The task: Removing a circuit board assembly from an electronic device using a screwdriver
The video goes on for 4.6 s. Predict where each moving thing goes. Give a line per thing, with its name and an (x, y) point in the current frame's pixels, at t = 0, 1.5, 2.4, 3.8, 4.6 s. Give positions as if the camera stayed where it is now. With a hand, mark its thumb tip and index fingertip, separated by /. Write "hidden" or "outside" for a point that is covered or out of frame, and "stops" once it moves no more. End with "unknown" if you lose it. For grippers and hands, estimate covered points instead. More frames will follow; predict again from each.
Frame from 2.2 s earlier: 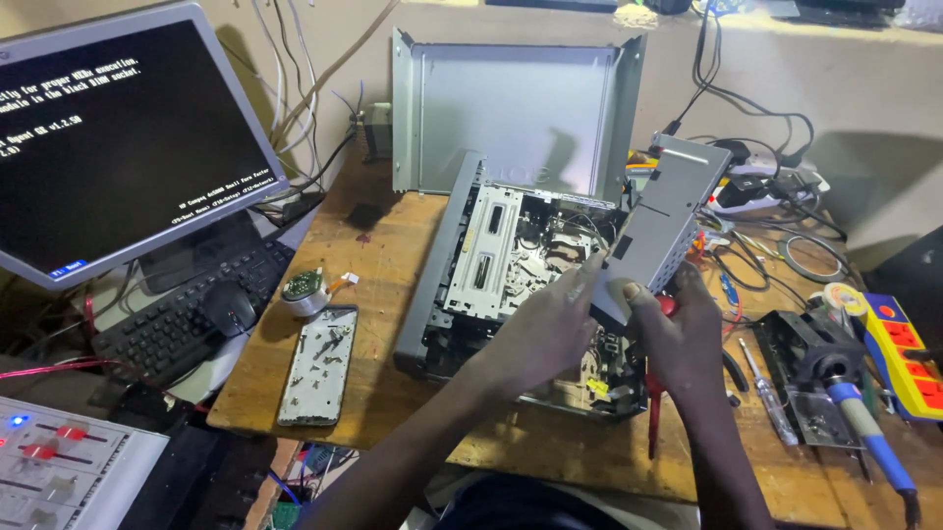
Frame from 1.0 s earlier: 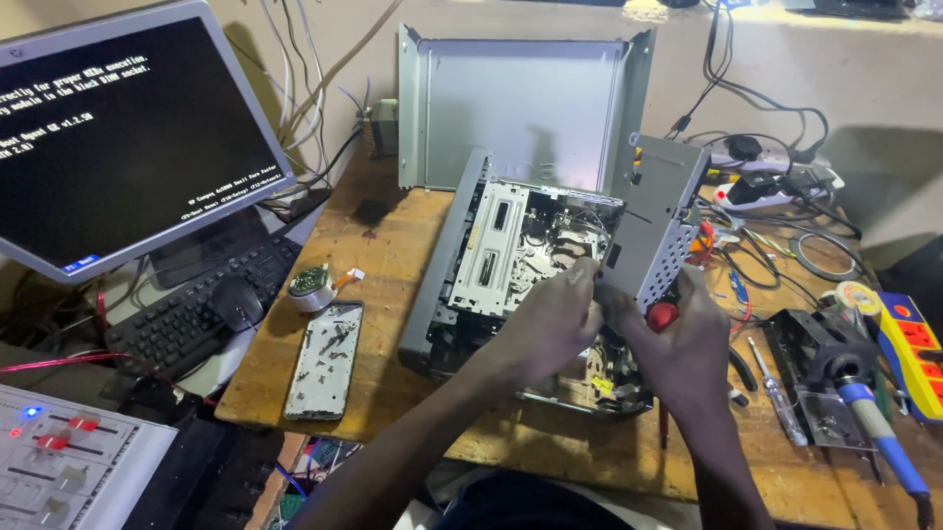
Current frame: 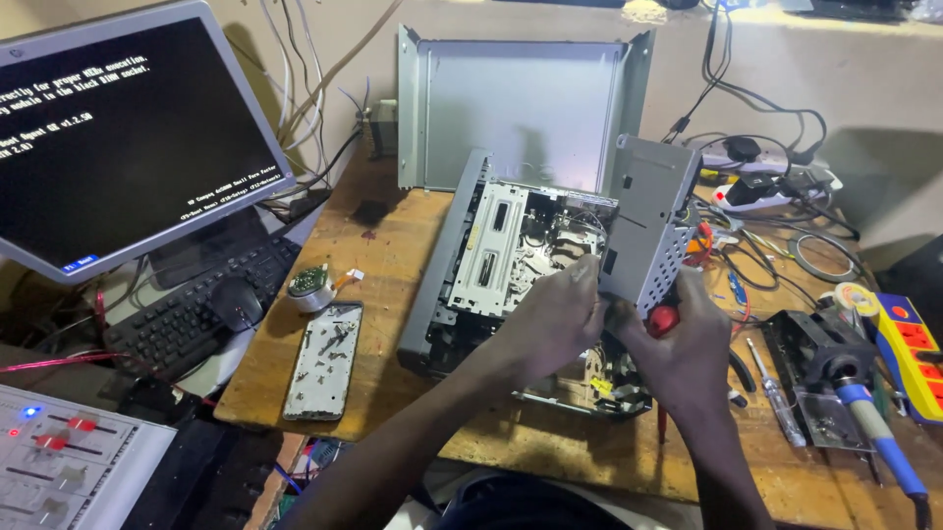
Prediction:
metal-shielded circuit board module: (648, 221) (672, 250) (592, 270) (574, 265) (566, 243)
red and yellow screwdriver: (662, 336) (743, 285) (730, 295) stops
small clear-handled screwdriver: (778, 395) hidden (782, 335) (599, 264) (597, 267)
left hand: (601, 306)/(602, 296) (624, 258)/(606, 238) (587, 205)/(571, 199) (583, 231)/(557, 207) (585, 241)/(552, 215)
right hand: (614, 311)/(648, 294) (764, 290)/(768, 280) (771, 362)/(793, 337) (611, 295)/(601, 253) (602, 283)/(593, 258)

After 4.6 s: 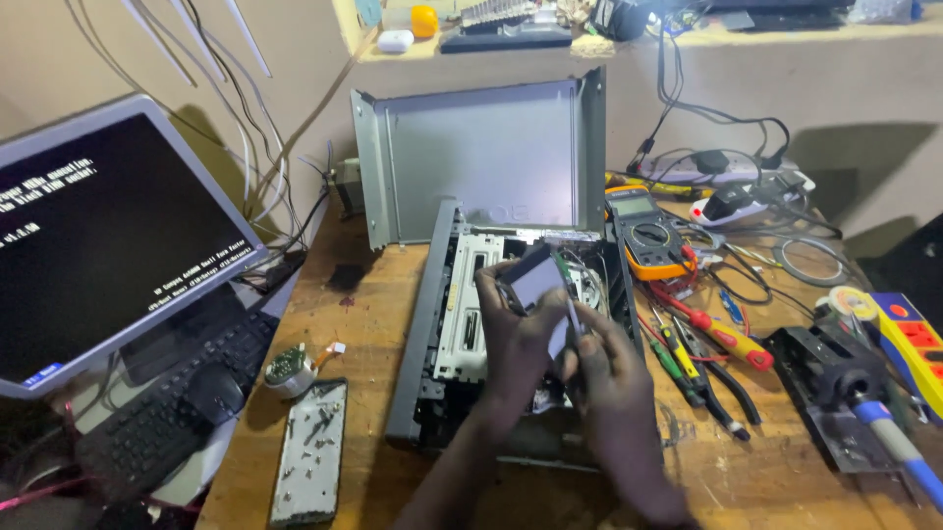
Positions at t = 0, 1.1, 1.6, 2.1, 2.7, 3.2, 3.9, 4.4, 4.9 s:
metal-shielded circuit board module: (541, 299) (519, 285) (519, 285) (516, 286) (517, 275) (511, 277) (513, 283) stops
small clear-handled screwdriver: (576, 322) (595, 323) (587, 328) (582, 315) (582, 319) (587, 315) (582, 306) (580, 301) (576, 298)
left hand: (560, 296)/(522, 269) (569, 286)/(509, 235) (568, 288)/(503, 239) (562, 278)/(494, 236) (556, 282)/(478, 237) (561, 296)/(478, 241) (579, 303)/(541, 258) (566, 301)/(530, 252) (561, 307)/(528, 267)
right hand: (584, 338)/(572, 309) (597, 329)/(614, 314) (578, 338)/(591, 332) (585, 323)/(587, 329) (577, 336)/(575, 309) (580, 307)/(572, 304) (574, 303)/(555, 283) (565, 303)/(568, 263) (559, 300)/(550, 280)

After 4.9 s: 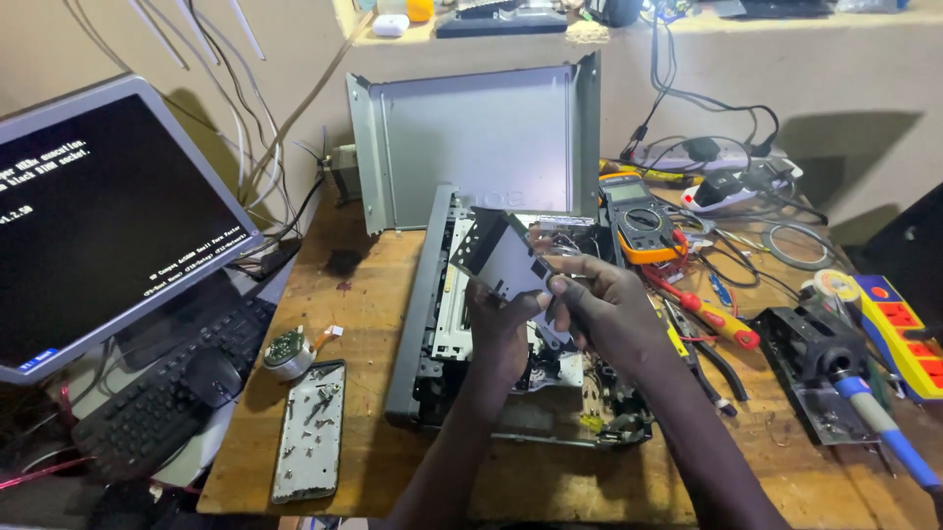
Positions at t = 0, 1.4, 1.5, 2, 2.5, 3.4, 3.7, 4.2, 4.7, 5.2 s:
metal-shielded circuit board module: (510, 268) (534, 266) (532, 262) (524, 264) (494, 268) (521, 273) (522, 292) (517, 292) (504, 288) (514, 298)
small clear-handled screwdriver: (569, 280) (577, 271) (584, 270) hidden hidden hidden (571, 261) (565, 267) hidden hidden
small metal shield plate: hidden hidden hidden hidden hidden hidden hidden hidden (545, 243) (514, 254)
left hand: (554, 288)/(523, 250) (580, 287)/(552, 244) (583, 291)/(558, 250) (575, 283)/(554, 240) (551, 295)/(528, 239) (562, 313)/(543, 265) (551, 306)/(536, 240) (497, 273)/(512, 228) (481, 255)/(501, 256) (500, 264)/(504, 236)
right hand: (553, 282)/(544, 263) (586, 279)/(580, 274) (583, 276)/(577, 258) (566, 268)/(558, 251) (561, 270)/(543, 258) (565, 281)/(560, 272) (569, 265)/(550, 259) (548, 276)/(539, 283) (561, 259)/(554, 255) (516, 291)/(536, 242)

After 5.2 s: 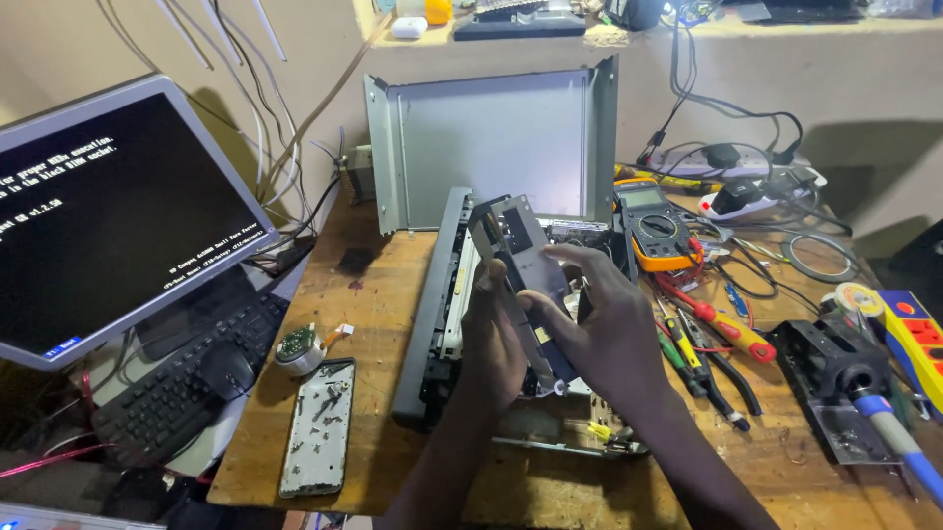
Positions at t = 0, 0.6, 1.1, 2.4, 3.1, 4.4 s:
metal-shielded circuit board module: (523, 302) (441, 293) (401, 304) (342, 133) (295, 110) (320, 338)
large gray metal top cover: (492, 147) (492, 147) (492, 147) (481, 138) (496, 42) (524, 304)
small metal shield plate: (525, 258) (430, 254) (389, 273) (325, 108) (268, 91) (302, 335)
left hand: (510, 267)/(516, 239) (435, 255)/(437, 244) (404, 266)/(393, 262) (337, 107)/(339, 109) (276, 89)/(286, 96) (310, 338)/(306, 338)
right hand: (525, 294)/(547, 246) (624, 283)/(629, 272) (623, 306)/(630, 325) (600, 92)/(606, 119) (669, 45)/(661, 69) (730, 384)/(703, 368)

